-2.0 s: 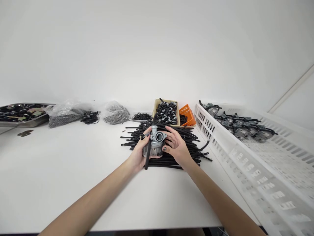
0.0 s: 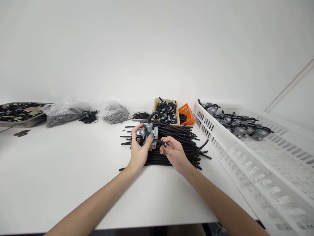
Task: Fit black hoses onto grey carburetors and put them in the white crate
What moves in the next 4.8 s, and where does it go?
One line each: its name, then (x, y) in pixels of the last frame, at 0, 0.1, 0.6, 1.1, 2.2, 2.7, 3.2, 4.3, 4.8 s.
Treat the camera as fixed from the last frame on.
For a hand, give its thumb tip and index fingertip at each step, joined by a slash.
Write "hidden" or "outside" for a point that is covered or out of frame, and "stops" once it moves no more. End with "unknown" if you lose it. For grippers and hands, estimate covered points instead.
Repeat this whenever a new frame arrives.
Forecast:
grey carburetor: (148, 136) (148, 136) (147, 137) (150, 137) (156, 145) (161, 160) (162, 150) (261, 76) (237, 133)
black hose: (160, 142) (159, 142) (159, 142) (157, 143) (156, 155) (157, 171) (164, 159) hidden hidden
left hand: (153, 133)/(144, 125) (153, 134)/(144, 125) (151, 134)/(143, 127) (151, 134)/(144, 126) (148, 129)/(161, 133) (153, 136)/(168, 150) unknown
right hand: (163, 144)/(164, 143) (162, 145)/(164, 144) (161, 145)/(164, 144) (158, 147)/(163, 146) (172, 133)/(168, 126) (171, 137)/(168, 137) (165, 143)/(164, 125) (251, 82)/(253, 68) (228, 144)/(223, 132)

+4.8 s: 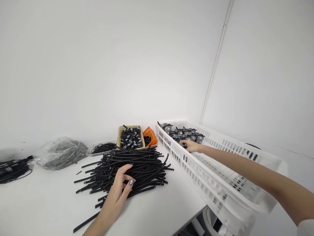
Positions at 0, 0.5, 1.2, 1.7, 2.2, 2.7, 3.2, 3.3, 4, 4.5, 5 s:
left hand: (129, 178)/(131, 166) (132, 182)/(136, 169) (135, 185)/(140, 173) (136, 186)/(141, 174) (136, 188)/(141, 176) (137, 191)/(143, 178) (127, 185)/(129, 178) (129, 188)/(129, 179) (137, 185)/(135, 186) (137, 186)/(139, 186) (138, 180)/(142, 182)
right hand: (182, 154)/(178, 145) (180, 149)/(178, 142) (182, 150)/(179, 142) (181, 151)/(178, 144) (181, 151)/(178, 142) (185, 140)/(184, 132) (94, 204)/(84, 204) (90, 201)/(83, 203) (134, 153)/(130, 152) (136, 150)/(130, 148) (132, 155)/(125, 155)

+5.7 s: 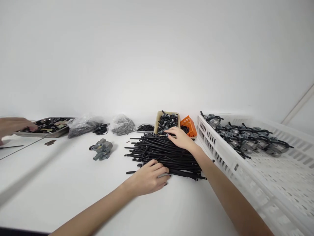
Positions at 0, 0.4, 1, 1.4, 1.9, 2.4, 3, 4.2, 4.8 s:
grey carburetor: (102, 149) (102, 149) (140, 184) (167, 177) (166, 175) (166, 176) (157, 169) (157, 171) (157, 172)
metal cap with black rubber elbow: hidden hidden hidden hidden hidden (175, 129) (156, 132) (155, 148) (157, 149)
left hand: (166, 181)/(168, 176) (101, 157)/(92, 164) (141, 167)/(133, 179) (171, 171)/(163, 172) (168, 193)/(167, 160) (168, 192)/(168, 164) (162, 173)/(159, 156) (161, 166)/(158, 159) (161, 167)/(158, 160)
right hand: (169, 135)/(163, 132) (175, 130)/(170, 128) (177, 130)/(172, 129) (178, 132)/(176, 131) (176, 131)/(175, 133) (176, 129)/(174, 131) (156, 131)/(159, 130) (155, 153)/(153, 152) (157, 155)/(156, 152)

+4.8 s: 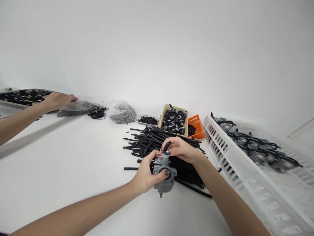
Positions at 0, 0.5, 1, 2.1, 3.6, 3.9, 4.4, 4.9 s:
left hand: (169, 170)/(164, 160) (169, 169)/(164, 159) (169, 169)/(165, 159) (167, 168)/(163, 160) (168, 168)/(164, 161) (168, 167)/(166, 157) (167, 166)/(165, 152) (165, 164)/(164, 149)
right hand: (167, 155)/(164, 151) (166, 154)/(162, 151) (167, 155)/(163, 151) (165, 156)/(161, 152) (166, 159)/(162, 153) (165, 154)/(157, 152) (167, 149)/(159, 154) (162, 156)/(154, 152)

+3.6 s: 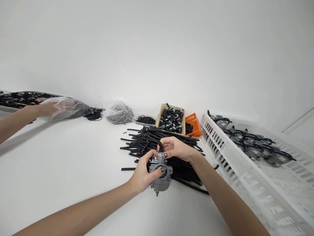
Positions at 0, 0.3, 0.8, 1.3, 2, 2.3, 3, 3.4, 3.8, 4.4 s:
metal cap with black rubber elbow: (160, 147) (160, 147) (161, 145) (159, 145) (159, 144) (160, 144) (156, 144) (159, 143) (158, 143) (156, 141)
left hand: (165, 167)/(161, 160) (165, 166)/(163, 156) (164, 164)/(162, 151) (162, 163)/(161, 148) (162, 162)/(160, 149) (161, 163)/(160, 147) (158, 163)/(157, 148) (160, 161)/(160, 147) (157, 163)/(159, 148) (156, 161)/(158, 151)
right hand: (162, 158)/(159, 152) (162, 153)/(154, 151) (163, 147)/(156, 153) (159, 154)/(151, 151) (160, 153)/(152, 152) (162, 153)/(157, 151) (161, 154)/(155, 152) (157, 154)/(150, 153) (156, 155)/(151, 154) (150, 154)/(160, 154)

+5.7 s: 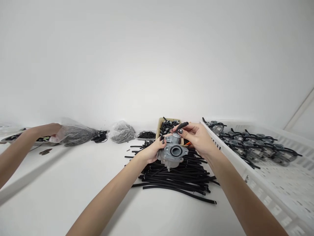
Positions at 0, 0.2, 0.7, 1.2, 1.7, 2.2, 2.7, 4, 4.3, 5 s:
grey carburetor: (172, 153) (166, 155) (144, 131) (88, 110) (95, 111) (109, 114) hidden (139, 124) (140, 124) (137, 114)
metal cap with black rubber elbow: (180, 128) (174, 133) (139, 108) (54, 100) (63, 98) (85, 99) hidden (131, 100) (133, 98) (127, 85)
black hose: hidden hidden hidden hidden hidden (189, 119) (184, 126) (196, 138) (197, 137) (200, 130)
left hand: (166, 141)/(179, 135) (160, 145)/(176, 140) (128, 118)/(151, 120) (64, 101)/(83, 101) (75, 100)/(91, 101) (96, 103)/(106, 105) unknown
right hand: (175, 131)/(173, 133) (169, 137)/(170, 137) (167, 133)/(167, 133) (156, 165)/(151, 165) (167, 146)/(163, 145) (191, 125)/(184, 117) (179, 124)/(177, 126) (169, 130)/(167, 130) (163, 132)/(163, 131) (155, 120)/(160, 129)

